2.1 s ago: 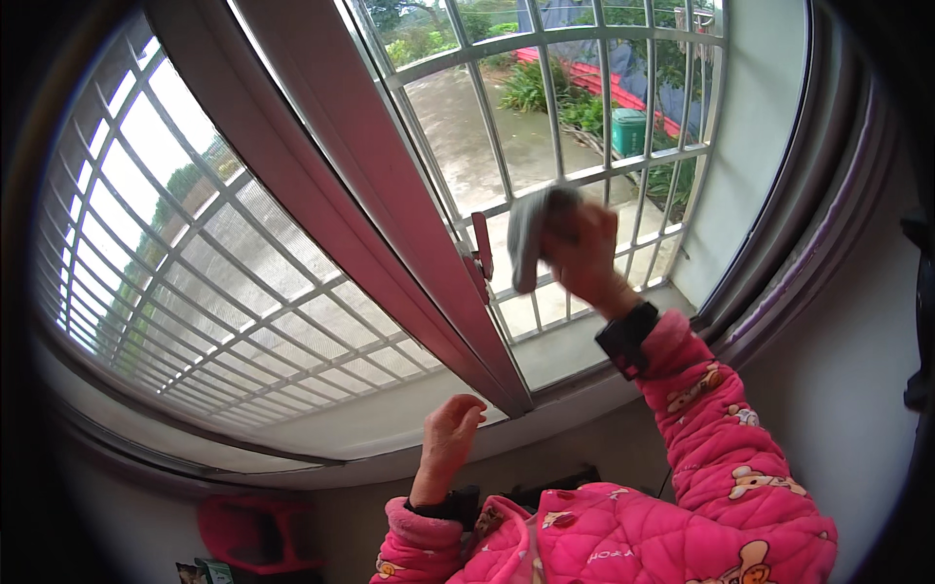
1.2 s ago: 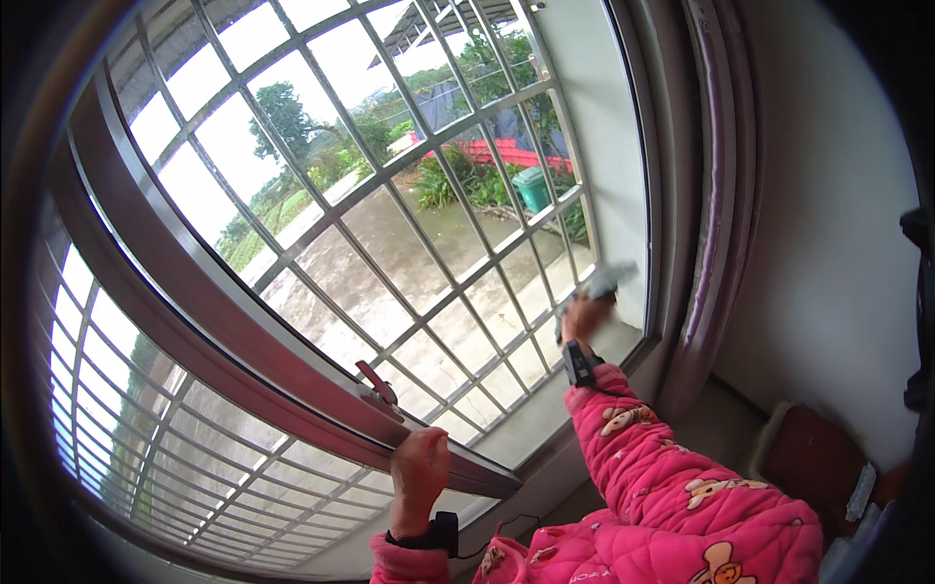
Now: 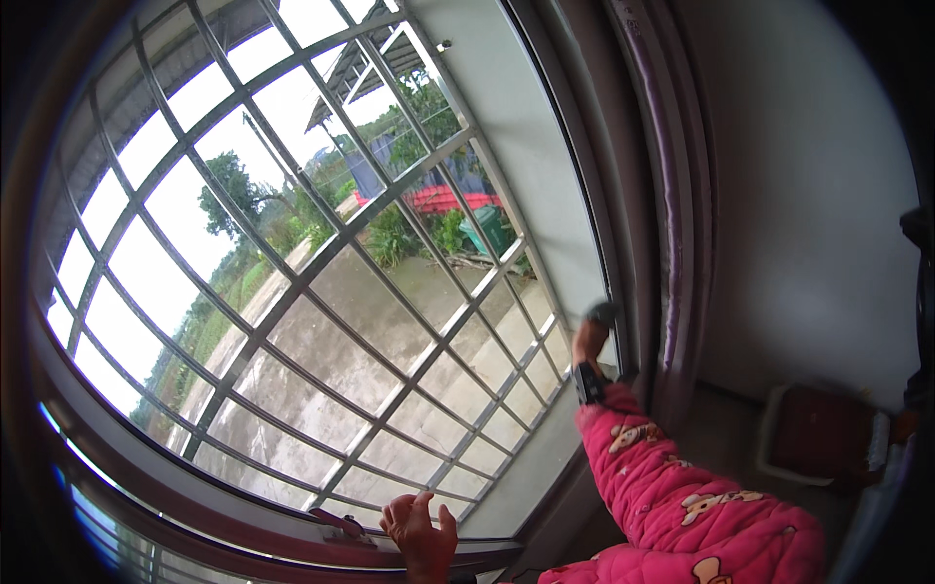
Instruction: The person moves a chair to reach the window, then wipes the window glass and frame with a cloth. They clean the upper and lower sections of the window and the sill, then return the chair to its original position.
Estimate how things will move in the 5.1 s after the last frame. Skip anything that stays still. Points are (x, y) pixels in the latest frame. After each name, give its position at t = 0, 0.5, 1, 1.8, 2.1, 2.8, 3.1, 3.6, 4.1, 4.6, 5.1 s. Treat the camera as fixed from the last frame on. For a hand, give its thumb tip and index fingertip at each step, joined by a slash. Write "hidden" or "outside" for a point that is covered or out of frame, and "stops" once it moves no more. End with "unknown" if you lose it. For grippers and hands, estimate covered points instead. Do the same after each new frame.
gray cleaning cloth: (600, 314) (577, 272) (192, 380) (553, 132) (573, 217) (75, 170) outside outside (265, 365) (159, 248) (385, 484)
left hand: (441, 512)/(431, 498) (463, 502)/(451, 488) (467, 486)/(457, 479) (425, 445)/(425, 453) (428, 437)/(427, 445) (430, 423)/(409, 406) (422, 428)/(408, 414) (457, 409)/(434, 391) (440, 459)/(429, 448) (402, 543)/(397, 539) outside
right hand: (580, 314)/(590, 304) (553, 291)/(562, 278) (227, 413)/(180, 387) (530, 155)/(534, 155) (549, 219)/(559, 207) (93, 209)/(70, 182) outside (426, 11)/(439, 20) (307, 384)/(262, 373) (186, 287)/(160, 271) (400, 481)/(389, 467)

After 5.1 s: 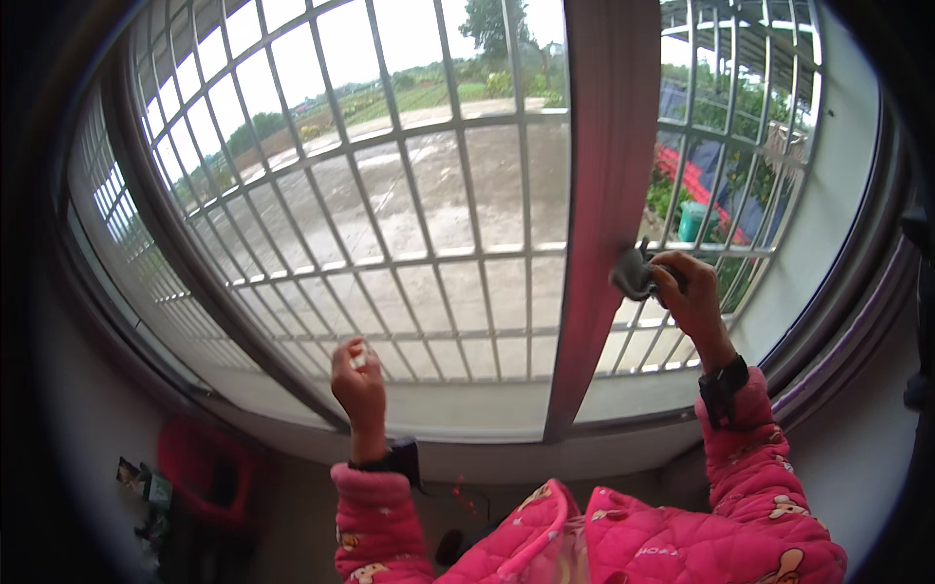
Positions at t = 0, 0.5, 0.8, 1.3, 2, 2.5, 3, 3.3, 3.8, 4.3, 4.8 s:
gray cleaning cloth: (637, 273) (622, 331) (606, 337) (624, 340) (635, 323) (607, 327) (613, 348) (607, 358) (593, 345) (611, 348) (584, 349)
sliding window panel with brown frame: (351, 161) (386, 232) (383, 239) (423, 239) (421, 249) (379, 233) (390, 239) (391, 248) (401, 259) (407, 252) (402, 199)
left hand: (364, 357)/(357, 346) (280, 360)/(271, 361) (277, 351)/(267, 343) (281, 345)/(268, 336) (285, 340)/(269, 325) (274, 354)/(257, 343) (277, 360)/(263, 345) (283, 362)/(267, 349) (291, 404)/(288, 395) (260, 359)/(258, 361) (249, 325)/(241, 323)
right hand: (653, 279)/(652, 264) (628, 326)/(637, 313) (623, 341)/(629, 325) (638, 320)/(651, 310) (640, 299)/(657, 289) (614, 306)/(632, 297) (625, 325)/(642, 313) (619, 337)/(638, 320) (603, 317)/(628, 298) (620, 317)/(640, 311) (593, 323)/(617, 301)

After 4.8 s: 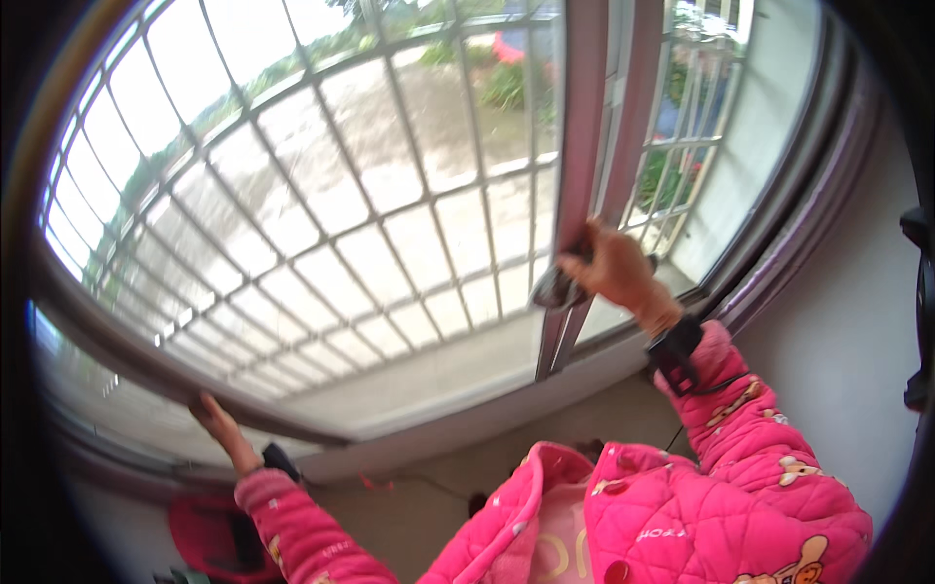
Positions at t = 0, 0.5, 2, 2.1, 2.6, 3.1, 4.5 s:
gray cleaning cloth: (561, 285) (553, 253) (632, 322) (611, 317) (571, 362) (574, 321) (620, 331)
sliding window panel with brown frame: (307, 182) (263, 92) (258, 127) (258, 127) (258, 127) (227, 192) (266, 247)
left hand: (200, 388)/(193, 389) (193, 385)/(197, 384) (261, 391)/(252, 382) (283, 391)/(277, 382) (382, 423)/(383, 414) (219, 424)/(226, 422) (163, 399)/(176, 403)
right hand: (563, 253)/(580, 223) (569, 211)/(557, 136) (597, 284)/(538, 270) (577, 285)/(543, 292) (530, 332)/(533, 342) (561, 270)/(572, 283) (633, 293)/(623, 276)

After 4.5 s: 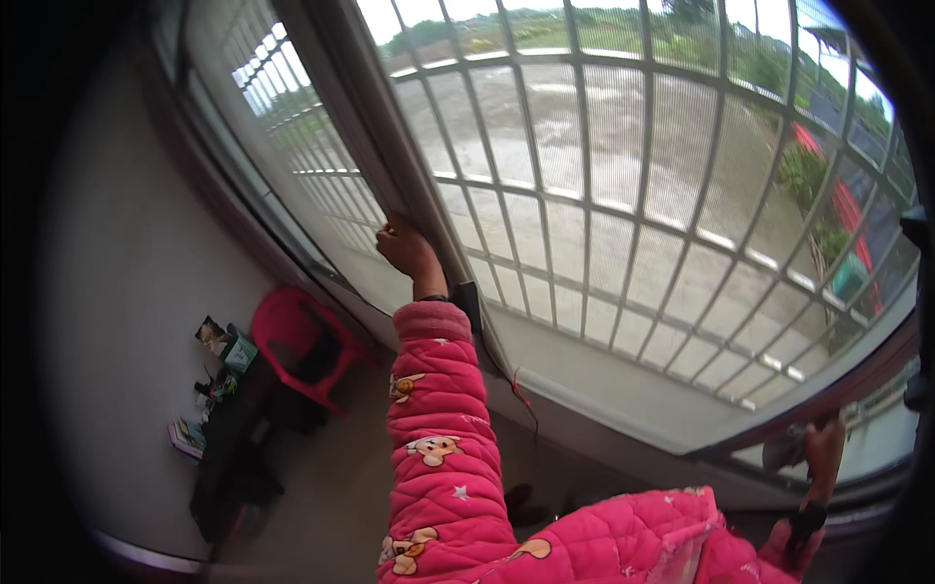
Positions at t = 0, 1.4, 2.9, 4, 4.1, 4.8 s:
gray cleaning cloth: (786, 447) (742, 444) (744, 393) (760, 396) (756, 391) (743, 398)
sliding window panel with brown frame: (628, 168) (632, 173) (625, 160) (620, 113) (617, 95) (588, 53)
left hand: (391, 212)/(399, 223) (369, 219)/(355, 215) (412, 226)/(404, 206) (418, 221)/(394, 205) (420, 220)/(401, 206) (417, 218)/(386, 217)
right hand: (816, 425)/(821, 405) (768, 421)/(778, 399) (761, 361)/(777, 359) (780, 361)/(793, 355) (776, 363)/(791, 358) (753, 371)/(767, 365)

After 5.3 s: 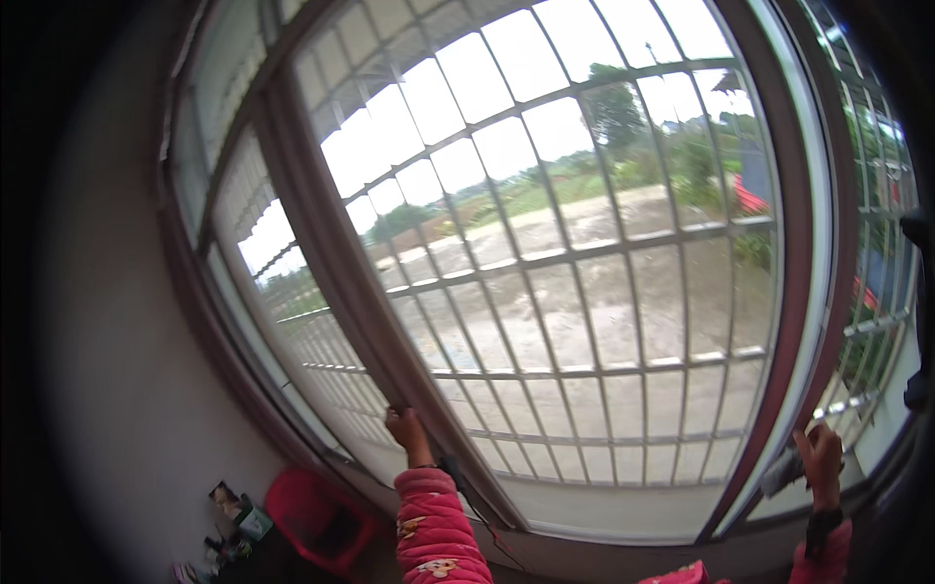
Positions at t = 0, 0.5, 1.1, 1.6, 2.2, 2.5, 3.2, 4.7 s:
gray cleaning cloth: (783, 472) (767, 477) (754, 491) (728, 482) (756, 488) (768, 539) (748, 545) (746, 541)
sliding window panel with brown frame: (533, 241) (532, 262) (560, 285) (550, 338) (571, 376) (589, 469) stops
left hand: (407, 404)/(397, 400) (360, 406)/(372, 409) (396, 399)/(397, 399) (365, 407)/(358, 408) (384, 411)/(376, 412) (470, 484)/(467, 479) (561, 530)/(564, 528) (517, 560)/(521, 560)
right hand: (787, 443)/(801, 437) (789, 442)/(792, 419) (752, 466)/(770, 440) (723, 455)/(741, 417) (777, 450)/(771, 457) (782, 512)/(773, 516) (767, 532)/(754, 532) (743, 522)/(751, 505)

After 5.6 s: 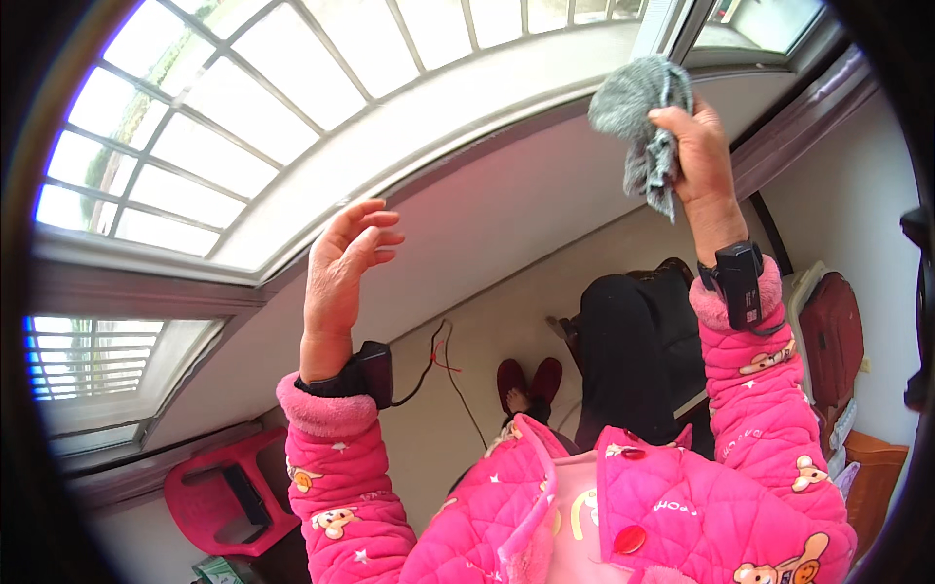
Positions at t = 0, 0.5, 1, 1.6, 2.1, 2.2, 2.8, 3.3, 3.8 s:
gray cleaning cloth: (643, 124) (652, 170) (606, 303) (619, 323) (634, 325) (630, 327) (595, 335) (497, 371) (421, 371)
left hand: (371, 229)/(379, 201) (280, 238)/(271, 222) (256, 277)/(247, 266) (206, 278)/(206, 276) (310, 153)/(310, 153) (324, 153)/(323, 151) (356, 139)/(356, 137) (267, 334)/(274, 328) (247, 408)/(251, 405)
right hand: (655, 102)/(648, 75) (664, 155)/(640, 130) (608, 301)/(595, 285) (630, 313)/(624, 300) (640, 312)/(633, 300) (636, 315)/(629, 304) (608, 314)/(597, 308) (505, 351)/(501, 346) (418, 348)/(423, 347)

